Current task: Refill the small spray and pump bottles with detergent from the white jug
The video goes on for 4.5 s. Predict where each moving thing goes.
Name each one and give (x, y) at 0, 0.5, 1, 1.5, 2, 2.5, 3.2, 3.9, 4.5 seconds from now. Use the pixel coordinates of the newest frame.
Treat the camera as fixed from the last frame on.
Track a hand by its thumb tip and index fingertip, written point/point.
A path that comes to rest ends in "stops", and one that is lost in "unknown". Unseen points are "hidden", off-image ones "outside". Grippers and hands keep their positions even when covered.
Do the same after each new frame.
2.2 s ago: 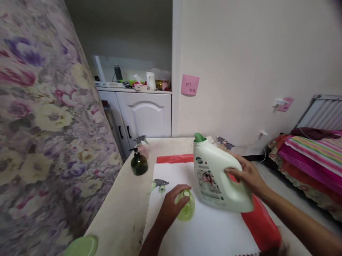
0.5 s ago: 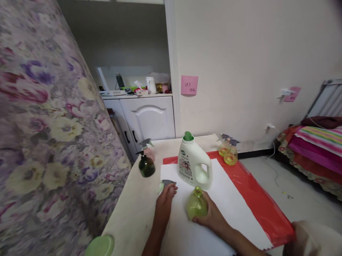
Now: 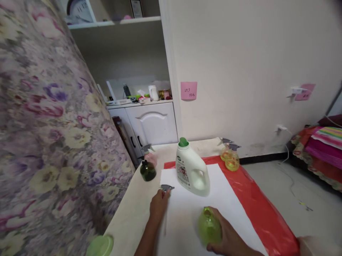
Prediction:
yellow-green spray bottle body: (209, 228) (213, 232) (214, 235) (214, 234) (217, 236) (217, 236) (218, 236) (218, 237) (223, 238)
grey and green trigger spray head: (166, 188) (167, 194) (171, 189) (199, 195) (206, 208) (211, 207) (208, 206) (205, 208) (211, 205)
left hand: (170, 191)/(167, 197) (170, 194)/(170, 199) (186, 204)/(176, 194) (212, 208)/(200, 198) (219, 222)/(209, 214) (222, 222)/(215, 216) (219, 223)/(213, 210) (221, 221)/(211, 216) (219, 222)/(215, 206)
right hand: (211, 250)/(205, 211) outside/(208, 212) outside/(211, 215) outside/(210, 214) outside/(211, 213) outside/(211, 212) outside/(211, 213) outside/(211, 215) outside/(214, 213)

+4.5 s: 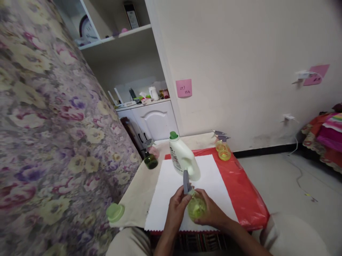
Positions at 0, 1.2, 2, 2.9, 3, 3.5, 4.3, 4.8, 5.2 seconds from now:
yellow-green spray bottle body: (197, 207) (194, 205) (196, 201) (198, 206) (198, 206) (194, 202) (195, 205) (191, 202) (193, 202)
grey and green trigger spray head: (186, 183) (172, 179) (171, 181) (182, 183) (182, 183) (174, 183) (176, 184) (171, 183) (178, 182)
left hand: (191, 194)/(191, 185) (179, 188)/(180, 181) (181, 190)/(180, 182) (188, 193)/(188, 184) (189, 194)/(189, 185) (183, 191)/(181, 183) (185, 193)/(185, 184) (179, 191)/(179, 183) (185, 189)/(184, 182)
right hand: (195, 224)/(194, 191) (203, 198)/(194, 200) (204, 189)/(194, 195) (202, 191)/(191, 208) (202, 191)/(191, 207) (202, 192)/(192, 199) (201, 192)/(191, 211) (200, 193)/(188, 207) (199, 194)/(190, 202)

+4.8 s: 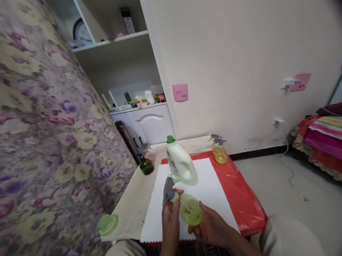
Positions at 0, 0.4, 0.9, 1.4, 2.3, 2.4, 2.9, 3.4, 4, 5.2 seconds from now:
yellow-green spray bottle body: (190, 209) (192, 209) (193, 207) (193, 207) (193, 206) (194, 206) (194, 206) (194, 206) (194, 206) (199, 208)
grey and green trigger spray head: (169, 190) (176, 188) (184, 188) (186, 188) (186, 188) (186, 187) (189, 188) (189, 190) (189, 189) (185, 186)
left hand: (178, 198)/(177, 189) (184, 195)/(183, 188) (191, 195)/(187, 191) (191, 196)/(189, 187) (191, 196)/(186, 187) (192, 195)/(187, 188) (191, 196)/(189, 189) (190, 195)/(187, 190) (191, 194)/(187, 191) (195, 201)/(191, 188)
right hand: (199, 199)/(186, 215) (198, 200)/(189, 209) (195, 221)/(195, 198) (191, 220)/(191, 197) (192, 221)/(191, 196) (192, 220)/(192, 196) (192, 221)/(191, 194) (190, 221)/(190, 196) (191, 221)/(191, 198) (198, 225)/(192, 190)

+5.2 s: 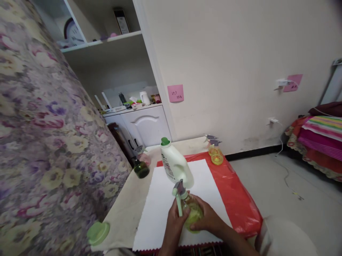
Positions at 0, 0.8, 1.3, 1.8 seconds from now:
grey and green trigger spray head: (179, 191) (184, 191) (186, 192) (190, 188)
left hand: (189, 207)/(185, 192) (191, 215)/(185, 194) (171, 208)/(171, 198) (171, 208)/(170, 199)
right hand: (191, 232)/(187, 194) (189, 219)/(193, 194) (190, 225)/(194, 192) (191, 220)/(194, 193)

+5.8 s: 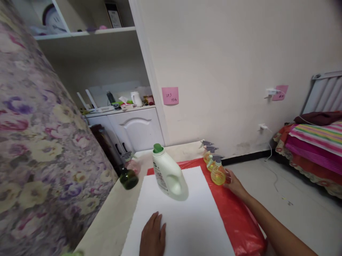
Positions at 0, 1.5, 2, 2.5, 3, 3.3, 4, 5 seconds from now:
dark green pump bottle body: (129, 179) (126, 184) (125, 181) (142, 219) (160, 230) (178, 245) outside outside
black pump head: (122, 168) (120, 172) (121, 172) (132, 206) (153, 210) (167, 220) (163, 241) (166, 252)
left hand: (163, 225)/(161, 216) (133, 188)/(120, 187) (133, 180)/(122, 180) (150, 225)/(136, 213) (167, 238)/(152, 221) outside/(169, 230) (171, 250)/(176, 236) (175, 255)/(179, 238)

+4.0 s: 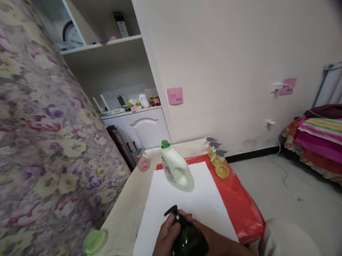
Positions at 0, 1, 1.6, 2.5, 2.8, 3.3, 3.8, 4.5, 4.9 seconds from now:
dark green pump bottle body: (190, 240) outside (191, 253) (199, 246) (200, 241) (194, 245) (190, 249) (194, 251) (192, 255)
black pump head: (173, 211) (174, 221) (175, 214) (185, 211) (185, 210) (178, 214) (173, 217) (174, 222) (171, 225)
left hand: (179, 223)/(184, 215) (183, 227)/(186, 216) (185, 224)/(182, 216) (192, 223)/(191, 211) (192, 221)/(188, 209) (187, 224)/(186, 211) (186, 223)/(182, 215) (188, 225)/(184, 216) (185, 228)/(183, 218)
right hand: outside/(179, 214) outside/(183, 223) outside/(184, 224) outside/(192, 218) outside/(192, 217) outside/(188, 220) outside/(186, 220) outside/(188, 223) outside/(188, 224)

